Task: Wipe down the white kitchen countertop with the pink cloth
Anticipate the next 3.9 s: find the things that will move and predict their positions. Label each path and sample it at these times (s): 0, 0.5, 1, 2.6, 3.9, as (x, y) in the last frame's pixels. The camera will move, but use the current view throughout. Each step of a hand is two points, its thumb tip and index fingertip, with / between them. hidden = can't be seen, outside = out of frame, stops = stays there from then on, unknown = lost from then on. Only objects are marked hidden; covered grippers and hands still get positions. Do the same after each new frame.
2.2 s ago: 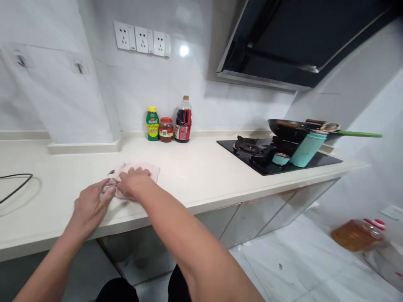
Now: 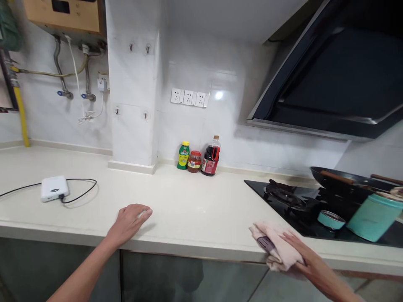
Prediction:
pink cloth: (276, 245) (268, 226) (219, 188) (234, 208) hidden
left hand: (150, 211)/(151, 213) (150, 217)/(151, 212) (153, 223)/(151, 212) (147, 214)/(147, 210) (147, 210)/(149, 209)
right hand: (289, 258)/(278, 237) (264, 227)/(263, 219) (211, 185)/(218, 184) (216, 206)/(221, 203) unknown

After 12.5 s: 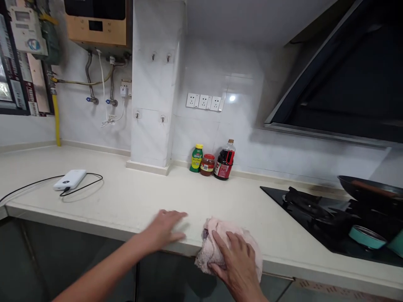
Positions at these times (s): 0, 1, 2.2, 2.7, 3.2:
pink cloth: (228, 247) (279, 254) (217, 185) (205, 198) (282, 225)
left hand: (183, 235)/(187, 217) (149, 213)/(154, 211) unknown
right hand: (215, 262)/(212, 234) (283, 274)/(282, 244) (208, 183)/(214, 181) (208, 199)/(206, 193) (269, 228)/(270, 218)

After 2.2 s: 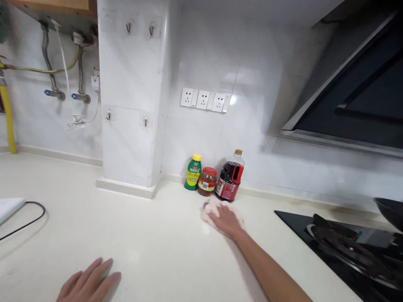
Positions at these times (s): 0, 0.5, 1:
pink cloth: (220, 214) (205, 244) outside
right hand: (209, 212)/(216, 206) (211, 249)/(207, 232) outside/(305, 278)

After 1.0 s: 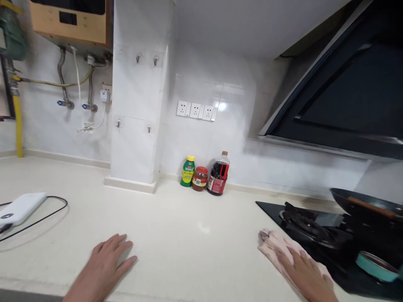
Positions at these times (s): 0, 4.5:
pink cloth: (288, 258) (180, 245)
left hand: (131, 258)/(132, 246) (111, 254)/(112, 241)
right hand: (274, 262)/(273, 246) (164, 256)/(179, 236)

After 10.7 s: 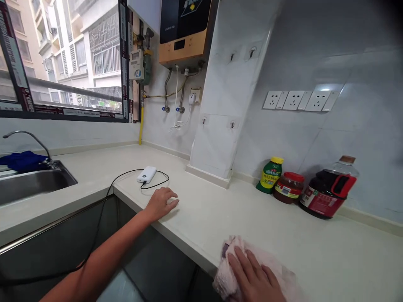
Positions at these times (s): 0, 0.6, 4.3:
pink cloth: hidden (232, 265) (238, 208)

